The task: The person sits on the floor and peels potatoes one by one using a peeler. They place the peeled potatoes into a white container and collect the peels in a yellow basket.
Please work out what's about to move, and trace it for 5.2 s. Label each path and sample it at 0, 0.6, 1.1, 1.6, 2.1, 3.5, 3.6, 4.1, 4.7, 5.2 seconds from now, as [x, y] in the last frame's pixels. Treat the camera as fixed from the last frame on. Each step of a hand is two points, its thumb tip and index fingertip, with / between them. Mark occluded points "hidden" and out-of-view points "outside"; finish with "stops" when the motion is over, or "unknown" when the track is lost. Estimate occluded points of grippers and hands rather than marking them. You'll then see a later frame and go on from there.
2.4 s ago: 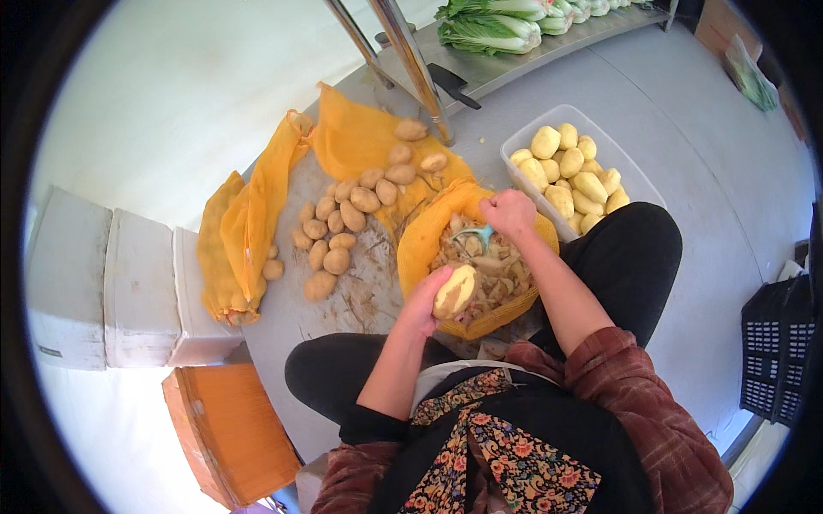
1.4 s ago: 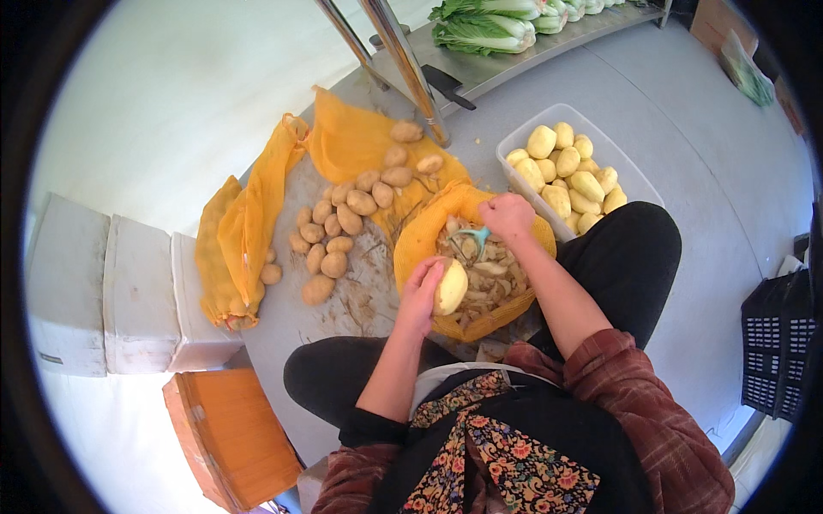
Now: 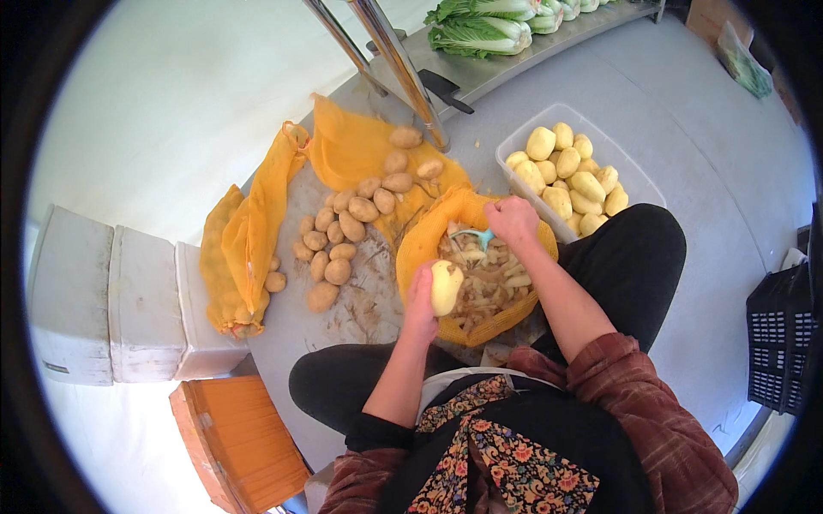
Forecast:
teal vegetable peeler: [478, 236] [469, 239] [471, 247] [471, 246] [457, 270] [472, 258] [478, 243] [476, 240] [467, 260] [472, 244]
left hand: [422, 269]/[440, 262] [411, 263]/[439, 260] [418, 261]/[439, 257] [418, 265]/[436, 259] [412, 262]/[435, 259] [424, 267]/[446, 269] [429, 271]/[447, 274] [421, 267]/[448, 268] [446, 281]/[439, 263] [412, 267]/[438, 258]
right hand: [487, 206]/[494, 215] [476, 209]/[488, 224] [475, 213]/[484, 225] [477, 213]/[485, 224] [460, 229]/[470, 235] [467, 223]/[475, 231] [476, 215]/[485, 224] [478, 211]/[488, 222] [468, 221]/[478, 228] [479, 209]/[485, 219]

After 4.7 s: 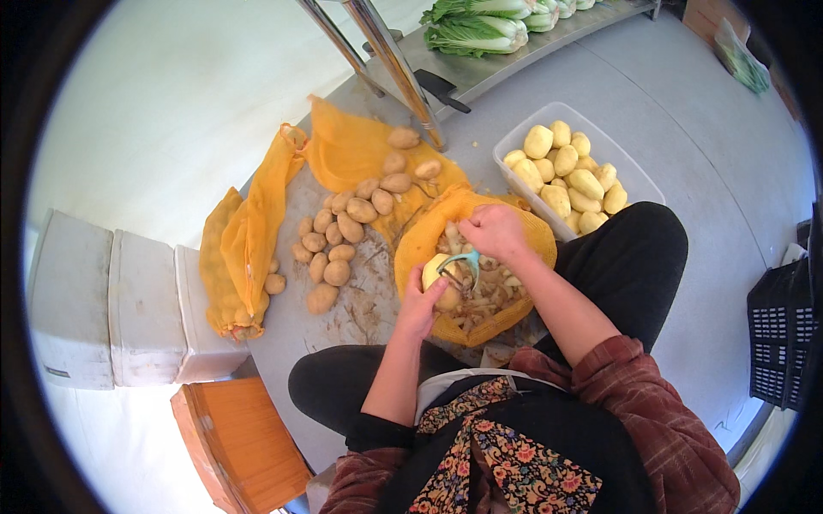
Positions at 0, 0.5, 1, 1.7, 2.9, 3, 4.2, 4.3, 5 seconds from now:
teal vegetable peeler: [465, 260] [470, 244] [476, 236] [485, 240] [466, 265] [473, 253] [477, 246] [478, 240] [462, 267]
large round potato: [441, 280] [436, 281] [429, 286] [445, 264] [447, 285] [449, 287] [451, 294] [448, 292] [442, 281]
left hand: [445, 281]/[438, 263] [411, 267]/[437, 258] [401, 271]/[434, 260] [417, 259]/[442, 250] [426, 267]/[448, 262] [429, 269]/[453, 263] [434, 275]/[448, 269] [425, 273]/[448, 267] [422, 265]/[441, 260]
right hand: [466, 221]/[477, 228] [477, 208]/[483, 218] [485, 207]/[491, 218] [487, 207]/[499, 215] [459, 226]/[470, 236] [465, 222]/[476, 234] [473, 219]/[484, 228] [484, 209]/[493, 219] [458, 227]/[469, 234]

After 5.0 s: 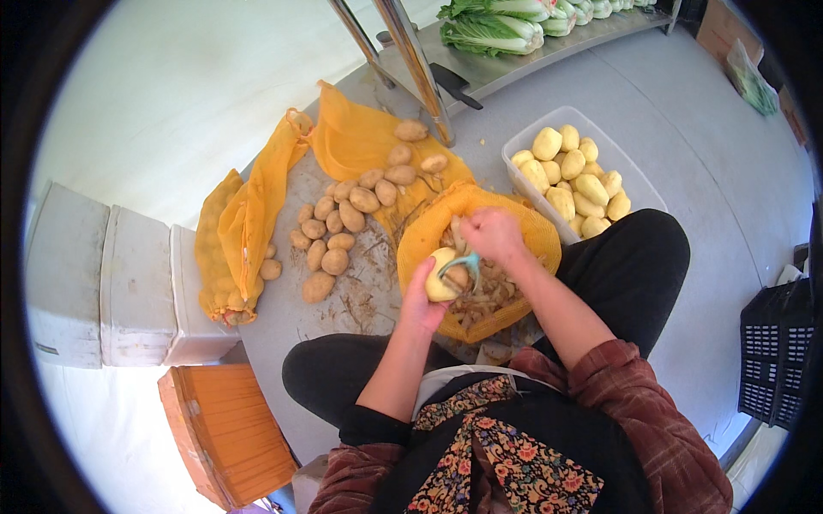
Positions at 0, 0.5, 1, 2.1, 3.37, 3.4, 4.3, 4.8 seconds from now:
teal vegetable peeler: [465, 262] [460, 268] [482, 236] [471, 266] [476, 255] [479, 252] [484, 235] [478, 235]
left hand: [425, 257]/[445, 254] [424, 259]/[438, 252] [419, 257]/[441, 247] [439, 261]/[443, 251] [466, 289]/[462, 262] [466, 292]/[461, 263] [427, 264]/[444, 253] [437, 267]/[434, 251]
right hand: [464, 221]/[475, 230] [463, 225]/[471, 230] [491, 202]/[496, 213] [461, 228]/[470, 234] [467, 212]/[480, 228] [472, 209]/[483, 226] [491, 197]/[499, 214] [483, 199]/[494, 212]

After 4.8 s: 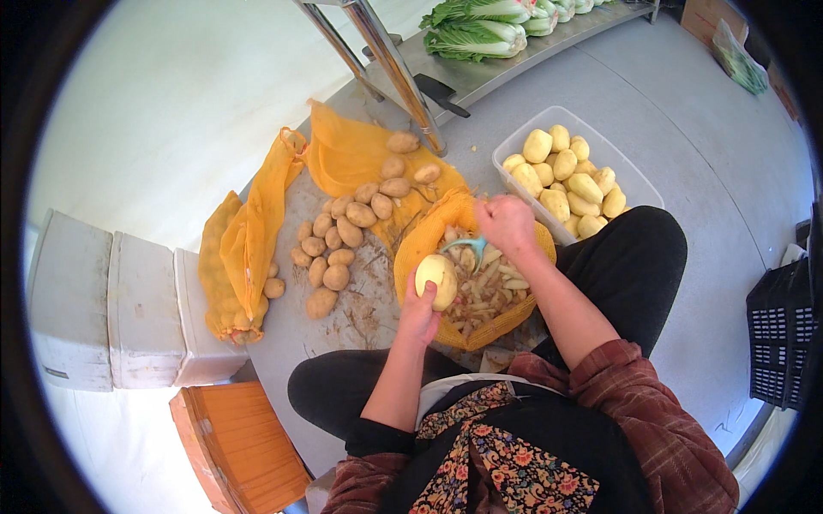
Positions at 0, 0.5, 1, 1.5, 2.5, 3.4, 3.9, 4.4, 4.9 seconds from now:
teal vegetable peeler: [472, 244] [479, 236] [477, 249] [477, 244] [476, 252] [474, 254] [477, 251] [476, 283] [471, 294]
large round potato: [436, 280] [441, 287] [443, 293] [444, 299] [446, 303] [440, 300] [443, 311] [486, 213] [553, 181]
left hand: [433, 279]/[430, 262] [426, 283]/[438, 264] [428, 275]/[435, 269] [421, 273]/[449, 274] [424, 277]/[451, 277] [419, 273]/[454, 279] [423, 279]/[453, 280] [464, 196]/[485, 197] [424, 186]/[426, 190]
right hand: [474, 207]/[486, 220] [487, 202]/[495, 216] [475, 212]/[484, 227] [480, 206]/[486, 219] [475, 216]/[484, 227] [470, 218]/[479, 231] [478, 218]/[488, 227] [476, 250]/[482, 251] [466, 261]/[480, 268]

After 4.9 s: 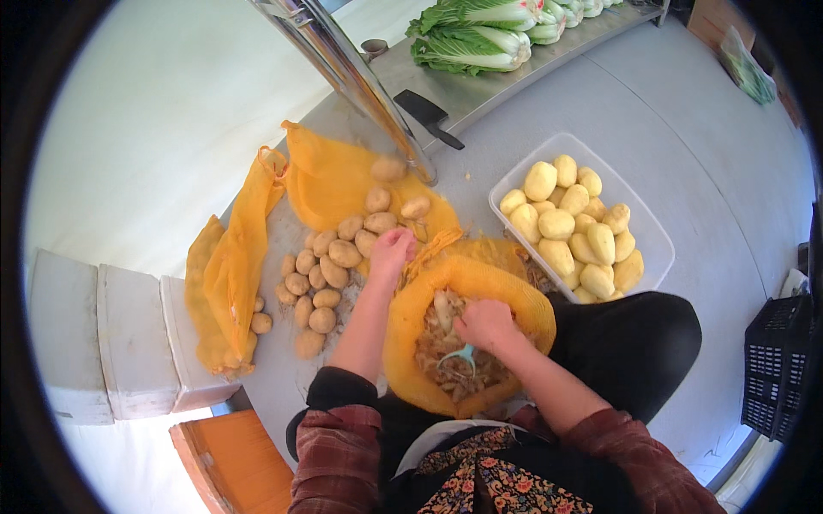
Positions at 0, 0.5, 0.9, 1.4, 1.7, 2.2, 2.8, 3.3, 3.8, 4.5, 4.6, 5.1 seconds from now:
teal vegetable peeler: [462, 355] [468, 343] [466, 338] [456, 301] [450, 333] [468, 306] [443, 343] [455, 324] [454, 330] [465, 306] [472, 302] [450, 340]
small oval potato: [415, 207] [422, 211] [413, 239] [419, 325] [421, 357] [435, 376] [432, 359] [437, 359] [434, 360] [433, 364] [426, 365] [432, 353]
left hand: [411, 232]/[413, 234] [429, 221]/[431, 205] [413, 231]/[406, 227] [396, 298]/[424, 298] [398, 337]/[422, 332] [418, 347]/[442, 351] [409, 334]/[431, 334] [414, 335]/[432, 336] [415, 337]/[436, 338] [413, 341]/[437, 343] [404, 340]/[435, 343] [410, 332]/[438, 333]
right hand: [457, 320]/[473, 324] [463, 306]/[483, 320] [460, 302]/[480, 314] [459, 263]/[474, 278] [445, 298]/[462, 305] [469, 277]/[479, 278] [439, 304]/[451, 309] [453, 291]/[463, 296] [452, 297]/[461, 297] [474, 276]/[483, 283] [481, 270]/[490, 274] [442, 305]/[455, 308]

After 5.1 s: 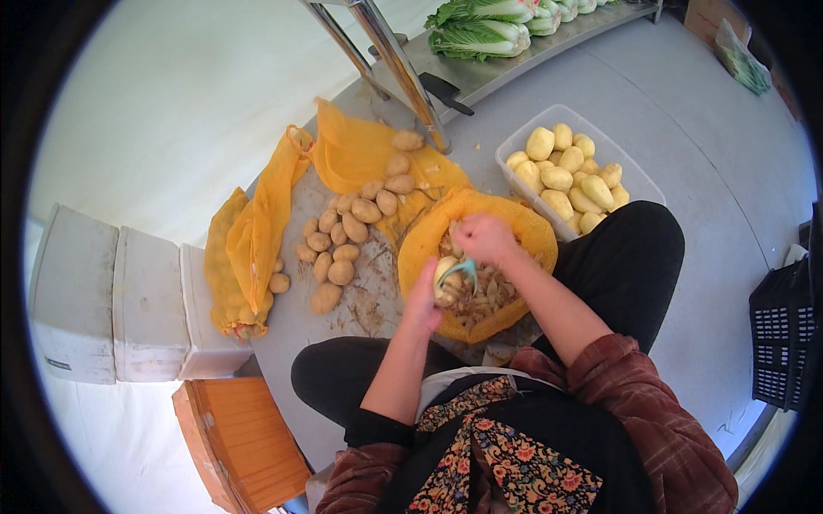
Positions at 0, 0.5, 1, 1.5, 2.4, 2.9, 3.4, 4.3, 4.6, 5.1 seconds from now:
teal vegetable peeler: [463, 267] [468, 254] [458, 272] [460, 271] [462, 259] [481, 234] [478, 238] [459, 266] [477, 239] [482, 234]
right hand: [456, 231]/[467, 238] [467, 222]/[474, 229] [453, 234]/[464, 241] [458, 231]/[465, 235] [460, 224]/[471, 232] [489, 202]/[496, 214] [481, 209]/[487, 221] [458, 226]/[470, 235] [482, 209]/[490, 223] [488, 206]/[494, 217]

